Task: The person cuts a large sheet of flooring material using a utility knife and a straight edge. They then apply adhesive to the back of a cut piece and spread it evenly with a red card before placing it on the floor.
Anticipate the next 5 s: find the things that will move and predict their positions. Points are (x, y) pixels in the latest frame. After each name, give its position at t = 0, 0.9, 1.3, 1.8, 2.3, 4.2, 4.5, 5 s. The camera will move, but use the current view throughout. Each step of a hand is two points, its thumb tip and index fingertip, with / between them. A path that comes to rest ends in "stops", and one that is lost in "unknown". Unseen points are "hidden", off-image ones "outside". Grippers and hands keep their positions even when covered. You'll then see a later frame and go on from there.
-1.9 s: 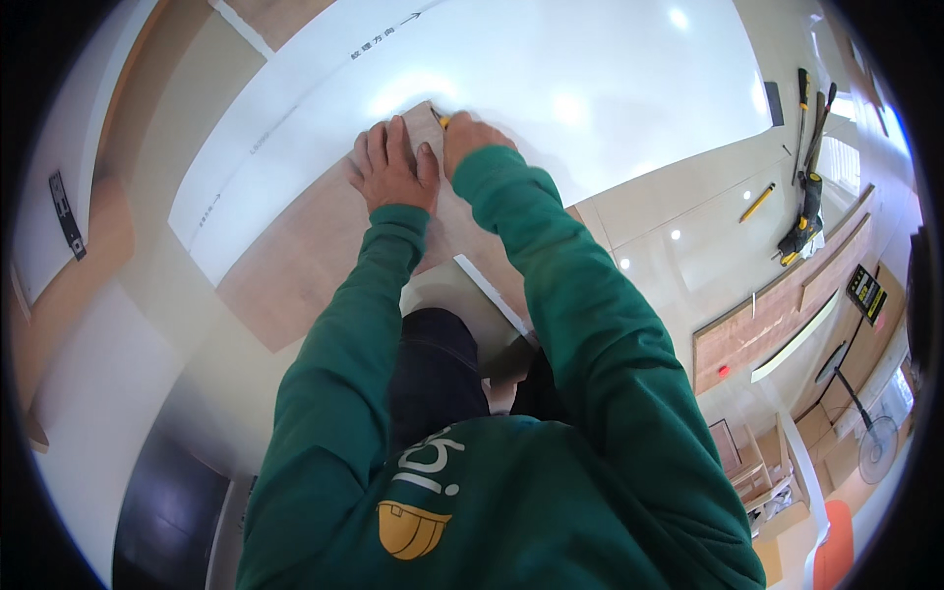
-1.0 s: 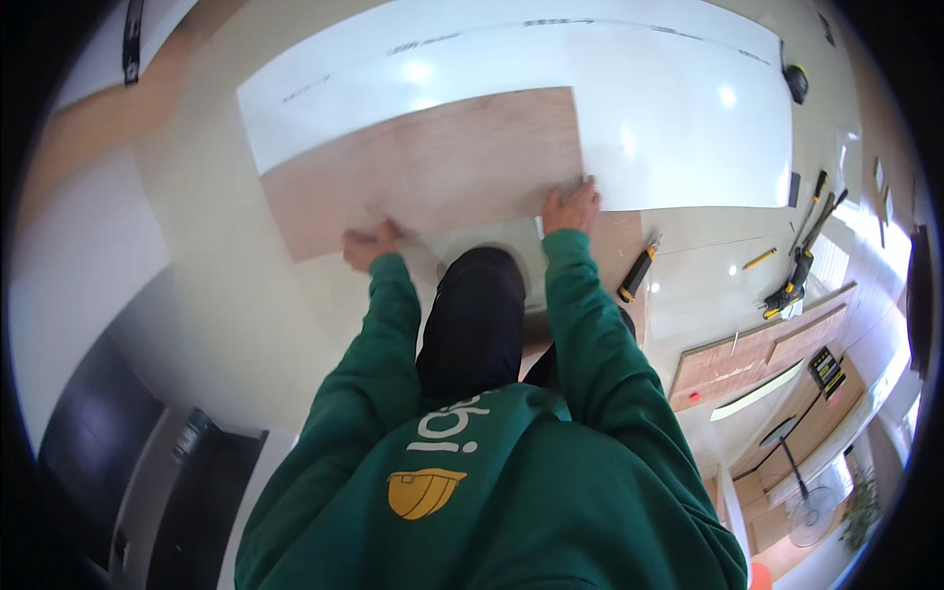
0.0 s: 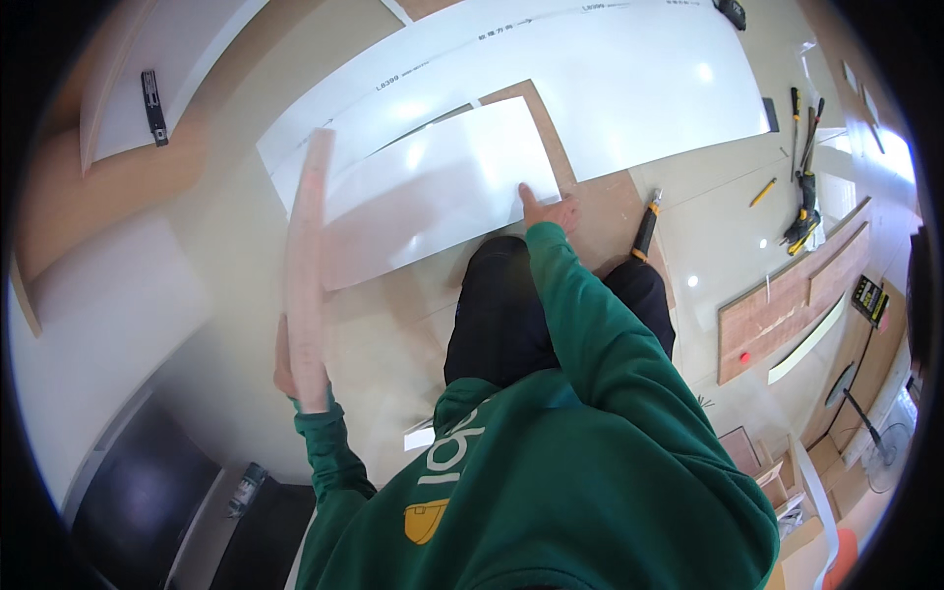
rectangular plywood panel: (307, 265) (312, 247) (550, 262) (560, 303) (412, 255) hidden hidden hidden
cut white laminate piece: (428, 192) (718, 322) (743, 387) (783, 460) (826, 376) (780, 448) (864, 439) (867, 410)
left hand: (303, 336)/(281, 325) (311, 328)/(274, 312) (443, 383)/(401, 344) (454, 440)/(412, 407) (309, 422)/(196, 360) unknown
right hand: (523, 190)/(567, 203) (722, 381)/(722, 362) (719, 438)/(724, 426) (736, 469)/(746, 456) (810, 349)/(797, 328) (748, 474)/(732, 478) (841, 451)/(826, 442) (879, 402)/(868, 390)

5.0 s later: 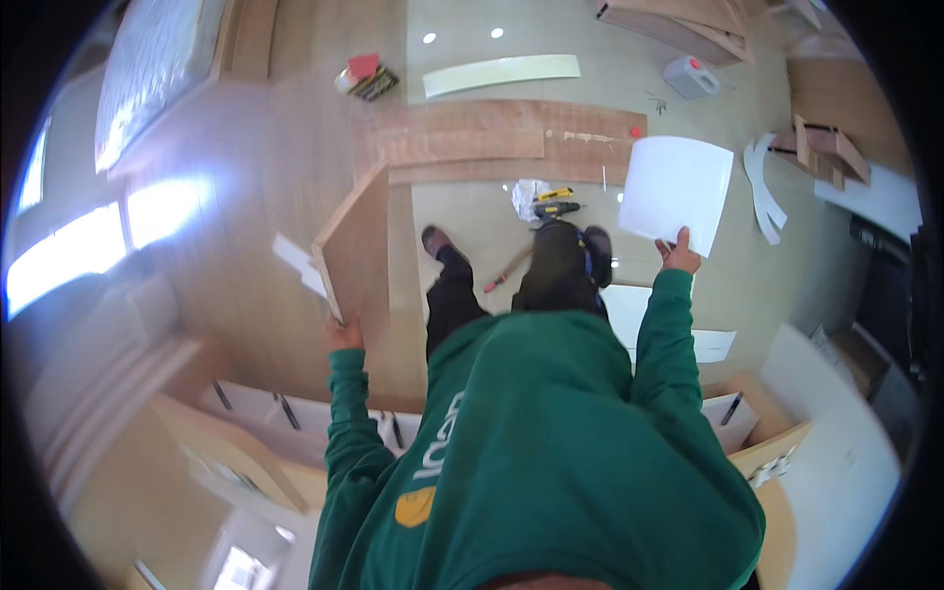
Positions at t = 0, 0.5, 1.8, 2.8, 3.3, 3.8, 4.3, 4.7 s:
rectangular plywood panel: (354, 248) (347, 196) (370, 147) (479, 145) (473, 146) (476, 159) stops
cut white laminate piece: (674, 192) (665, 232) (568, 250) stops
narrow plywood strip: (460, 142) (460, 142) (494, 147) (566, 137) stops
dark sandpaper pad: (562, 289) (562, 289) (562, 289) (562, 289) (582, 307) (573, 249) (551, 174) (446, 176)
left hand: (359, 316)/(344, 308) (318, 244)/(309, 235) (331, 188)/(324, 183) (478, 177)/(496, 168) (373, 147)/(366, 132) (400, 178)/(380, 166) (406, 191)/(397, 171) (407, 193)/(398, 171)
right hand: (685, 225)/(681, 226) (688, 296)/(682, 287) (489, 159)/(478, 130) (540, 290)/(543, 289) (569, 292)/(578, 297) (580, 251)/(581, 249) (549, 186)/(548, 171) (450, 196)/(445, 183)

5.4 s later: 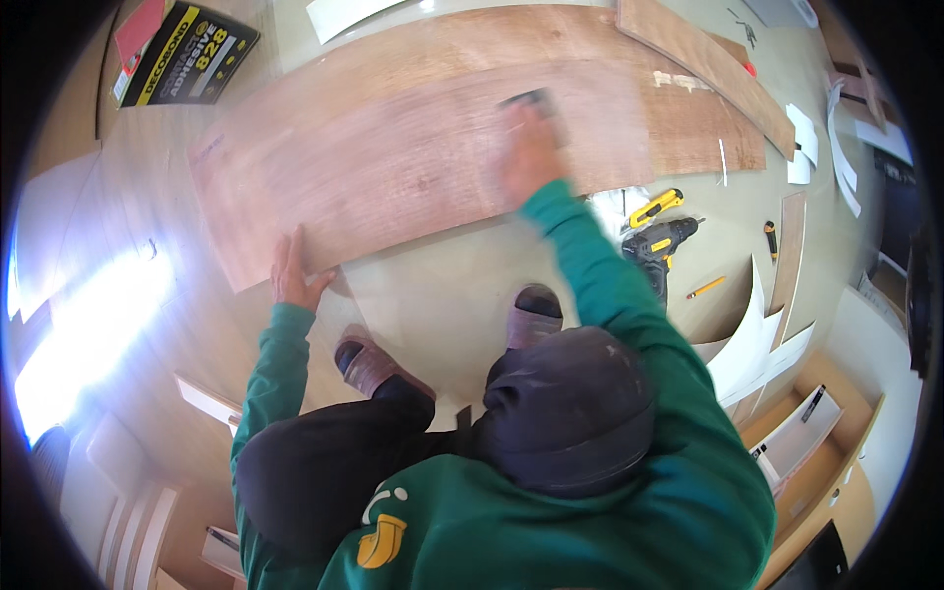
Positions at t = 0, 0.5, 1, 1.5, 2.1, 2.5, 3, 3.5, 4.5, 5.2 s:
cut white laminate piece: (745, 336) (745, 336) (745, 336) (745, 336) (745, 336) (728, 355) (518, 139) (487, 139) (477, 138) (477, 138)
dark sandpaper pad: (528, 106) (314, 153) (296, 144) (428, 122) (592, 227) (592, 227) (592, 227) (592, 227) (622, 238) (653, 164)
left hand: (329, 277)/(296, 230) (332, 277)/(296, 236) (346, 258)/(313, 223) (334, 267)/(308, 219) (327, 221)/(319, 172) (364, 240)/(371, 195) (288, 191)/(343, 175) (368, 250)/(345, 191) (365, 251)/(359, 207) (359, 252)/(356, 208)
right hand: (489, 159)/(502, 114) (331, 213)/(315, 164) (325, 194)/(309, 144) (401, 222)/(393, 170) (612, 289)/(634, 263) (746, 370)/(757, 360) (570, 207)/(546, 171) (495, 217)/(466, 204) (624, 243)/(624, 218) (611, 161)/(644, 143)

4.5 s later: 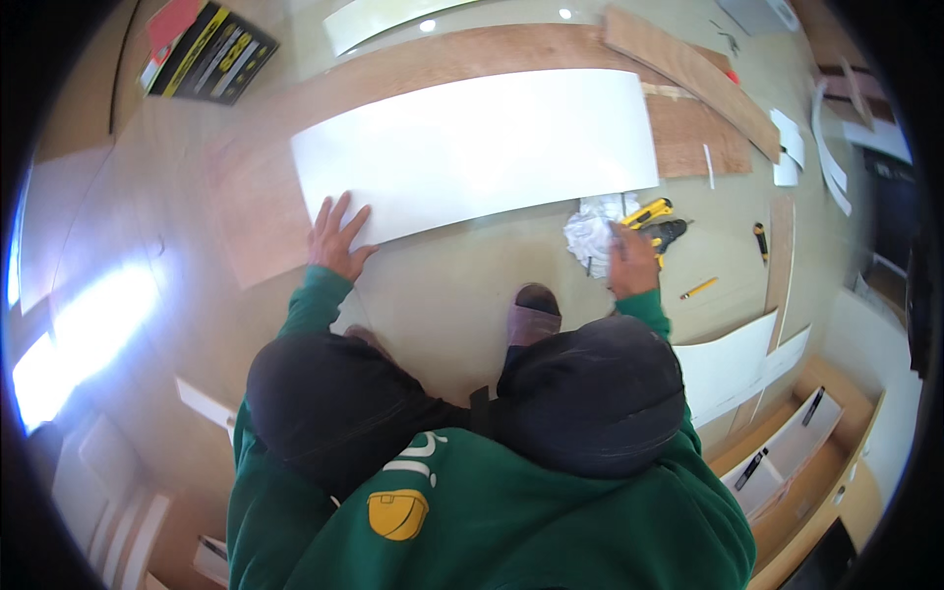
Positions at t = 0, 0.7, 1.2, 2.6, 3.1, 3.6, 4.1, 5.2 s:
cut white laminate piece: (479, 147) (479, 147) (479, 147) (479, 147) (479, 147) (468, 141) (476, 146) (394, 140)
dark sandpaper pad: (617, 236) (644, 167) (617, 98) (389, 179) (342, 229) (723, 198) (750, 270) (750, 270)
left hand: (372, 251)/(368, 208) (367, 252)/(365, 209) (368, 255)/(365, 214) (335, 214)/(326, 192) (329, 188)/(321, 167) (314, 192)/(294, 177) (328, 195)/(305, 200) (205, 63)/(180, 59)
right hand: (619, 241)/(618, 218) (605, 166)/(636, 149) (570, 106)/(605, 83) (404, 236)/(386, 187) (368, 268)/(339, 243) (669, 180)/(695, 170) (617, 159)/(638, 157) (645, 228)/(656, 207)

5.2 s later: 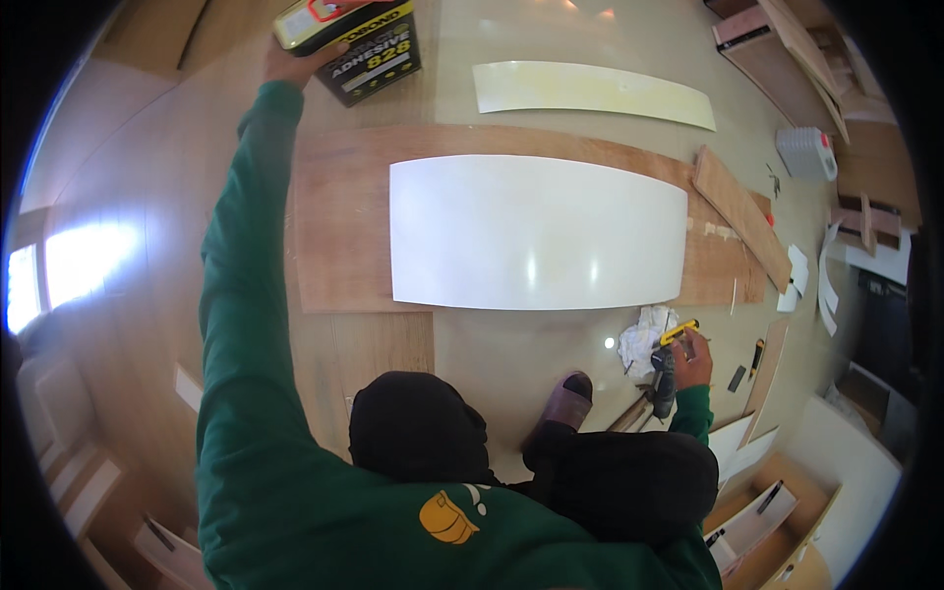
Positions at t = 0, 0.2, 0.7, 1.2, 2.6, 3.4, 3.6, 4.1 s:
black and yellow adhesive can: (358, 47) (356, 44) (186, 278) (389, 377) (441, 305) (564, 285) (613, 275) (553, 292)
red spreader card: outside outside (244, 53) (713, 202) (568, 290) (573, 297) (586, 281) (599, 253)
left hand: (342, 46)/(309, 24) (349, 40)/(294, 29) (257, 175)/(166, 119) (307, 338)/(222, 268) (372, 299)/(357, 207) (461, 262)/(493, 164) (507, 255)/(548, 157) (460, 282)/(473, 189)
right hand: (676, 343)/(687, 328) (687, 359)/(694, 347) (534, 198)/(568, 76) (713, 214)/(693, 182) (571, 274)/(567, 245) (567, 281)/(569, 268) (581, 265)/(580, 264) (594, 236)/(591, 240)

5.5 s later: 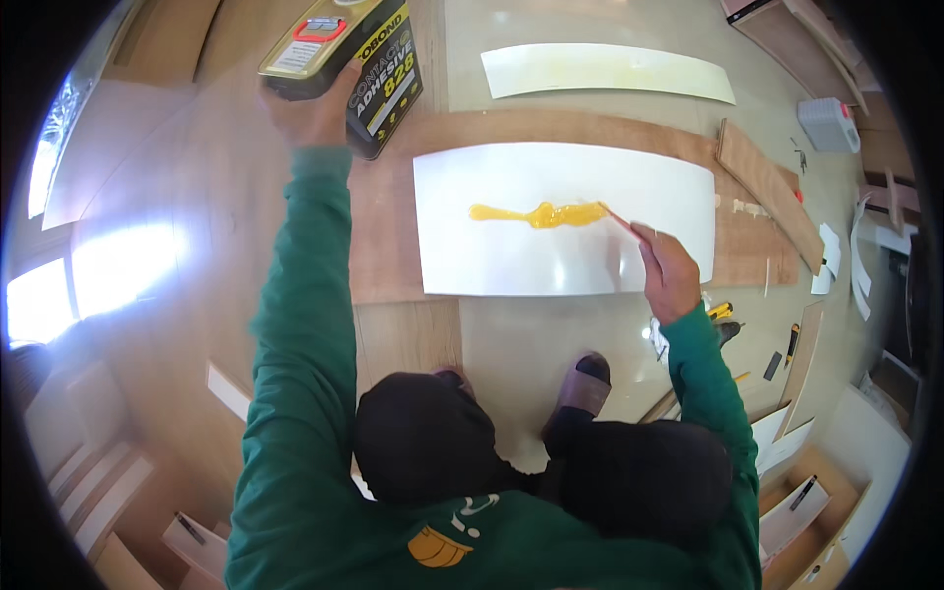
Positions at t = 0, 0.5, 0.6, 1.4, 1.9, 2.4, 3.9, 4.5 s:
black and yellow adhesive can: (354, 71) (389, 57) (405, 96) stops
red spreader card: (622, 223) (611, 195) (621, 197) (629, 215) (606, 206) (435, 199) (427, 152) (412, 168)
left hand: (359, 64)/(289, 53) (358, 71)/(330, 40) (374, 127)/(344, 99) (459, 272)/(486, 250) (468, 271)/(473, 250) (466, 280)/(473, 268) (472, 292)/(476, 259) (481, 297)/(482, 263)
right hand: (644, 244)/(637, 221) (643, 224)/(632, 201) (646, 225)/(637, 201) (631, 230)/(633, 216) (610, 223)/(612, 211) (453, 225)/(452, 212) (442, 169)/(427, 150) (432, 189)/(423, 178)

